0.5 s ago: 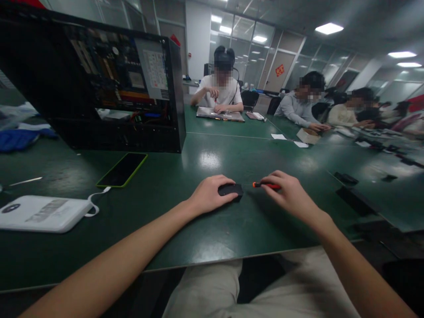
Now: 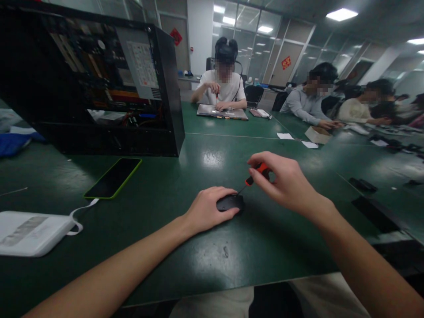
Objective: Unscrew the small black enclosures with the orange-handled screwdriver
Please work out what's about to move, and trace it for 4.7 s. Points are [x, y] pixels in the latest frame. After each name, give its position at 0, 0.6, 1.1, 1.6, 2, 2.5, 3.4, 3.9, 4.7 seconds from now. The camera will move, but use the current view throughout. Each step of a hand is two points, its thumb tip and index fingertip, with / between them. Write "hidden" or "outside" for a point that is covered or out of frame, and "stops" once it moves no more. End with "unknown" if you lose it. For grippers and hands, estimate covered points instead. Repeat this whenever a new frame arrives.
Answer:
orange-handled screwdriver: [253, 178] [243, 175] [246, 170] [245, 174] [250, 171] [242, 173] [239, 178] [238, 191] [241, 187]
right hand: [252, 172]/[249, 167] [237, 174]/[236, 177] [245, 171]/[232, 168] [240, 179]/[233, 177] [244, 176]/[240, 176] [239, 176]/[229, 174] [238, 183]/[220, 170] [238, 193]/[227, 198] [236, 188]/[231, 192]

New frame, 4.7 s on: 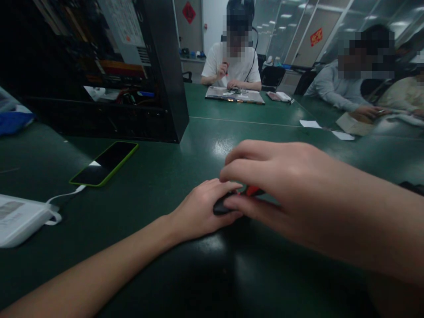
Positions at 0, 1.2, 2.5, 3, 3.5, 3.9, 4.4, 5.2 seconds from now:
orange-handled screwdriver: [250, 191] [288, 194] [285, 194] [286, 196] [278, 191] [268, 192] [270, 201] [270, 197]
small black enclosure with green circuit board: [230, 205] [227, 213] [231, 213] [231, 212] [232, 210] [232, 219] [235, 235] [235, 234]
flat black enclosure lid: [229, 203] [228, 210] [232, 211] [232, 210] [233, 208] [233, 217] [236, 234] [236, 233]
left hand: [241, 214]/[243, 196] [227, 221]/[237, 202] [240, 225]/[247, 202] [241, 224]/[248, 202] [240, 224]/[244, 203] [240, 236]/[247, 211] [238, 254]/[251, 229] [240, 264]/[243, 223]
right hand: [242, 192]/[235, 196] [287, 201]/[270, 192] [283, 204]/[270, 199] [282, 206]/[270, 202] [274, 197]/[267, 197] [263, 186]/[277, 190] [264, 193]/[279, 198] [259, 194]/[276, 197]

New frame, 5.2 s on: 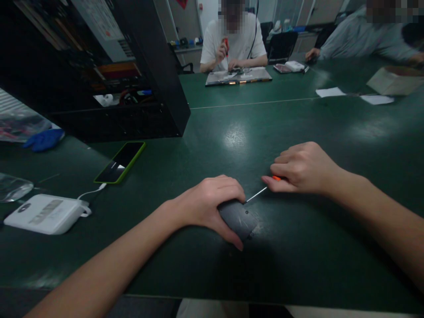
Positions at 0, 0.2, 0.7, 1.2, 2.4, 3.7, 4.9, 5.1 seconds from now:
orange-handled screwdriver: [276, 180] [277, 182] [260, 190] [263, 189] [291, 182] [270, 192] [267, 181] [275, 177]
small black enclosure with green circuit board: [237, 220] [238, 220] [239, 218] [245, 208] [244, 209] [245, 206] [236, 190] [236, 181]
flat black enclosure lid: [238, 219] [238, 220] [239, 218] [245, 207] [244, 208] [244, 205] [235, 186] [236, 178]
left hand: [243, 248]/[244, 209] [244, 248]/[247, 208] [243, 248]/[245, 210] [254, 235]/[253, 198] [254, 229]/[251, 200] [254, 227]/[252, 196] [237, 200]/[238, 178] [239, 191]/[236, 171]
right hand: [262, 178]/[284, 180] [263, 184]/[293, 180] [251, 183]/[271, 185] [257, 182]/[278, 191] [285, 171]/[305, 180] [264, 186]/[284, 193] [264, 178]/[280, 182] [271, 170]/[285, 180]

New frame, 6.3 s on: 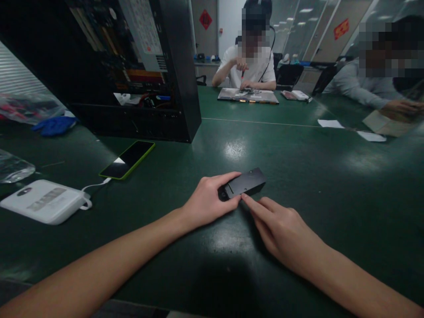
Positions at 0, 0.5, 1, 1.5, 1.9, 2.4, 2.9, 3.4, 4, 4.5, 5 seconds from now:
orange-handled screwdriver: [272, 202] [270, 208] [282, 180] [267, 192] [268, 200] stops
small black enclosure with green circuit board: [242, 186] [242, 187] [242, 188] [242, 188] [236, 190] outside outside outside stops
flat black enclosure lid: [244, 183] [242, 182] [228, 170] [224, 178] [223, 178] [227, 176] [228, 173] [248, 213] outside outside [418, 190]
left hand: [239, 196]/[243, 174] [240, 194]/[243, 176] [218, 166]/[223, 165] [213, 168]/[220, 167] [213, 168]/[219, 167] [222, 172]/[221, 172] [224, 169]/[224, 170] [248, 224]/[243, 208] [252, 219]/[244, 213] [245, 205]/[240, 205] [245, 208]/[241, 209]
right hand: [258, 217]/[241, 196] [272, 215]/[262, 208] [280, 184]/[273, 175] [264, 196]/[259, 174] [240, 200]/[231, 180] [414, 169]/outside [391, 169]/[391, 168] [244, 217]/[243, 233] outside outside outside

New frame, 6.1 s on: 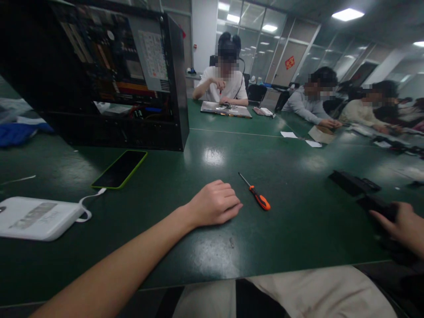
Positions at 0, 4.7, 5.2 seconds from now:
small black enclosure: [384, 215] [238, 201] [239, 203]
left hand: [241, 206]/[236, 207] [243, 210]/[245, 195] [244, 209]/[245, 194]

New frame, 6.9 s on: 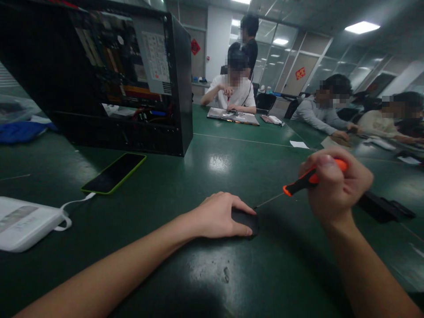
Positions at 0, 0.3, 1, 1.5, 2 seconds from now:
orange-handled screwdriver: [299, 184] [286, 189] [267, 192] [256, 190] [265, 188]
right hand: [311, 158]/[303, 173] [295, 165]/[291, 179] [263, 178]/[268, 181] [240, 186]/[243, 189] [261, 195]/[253, 192]

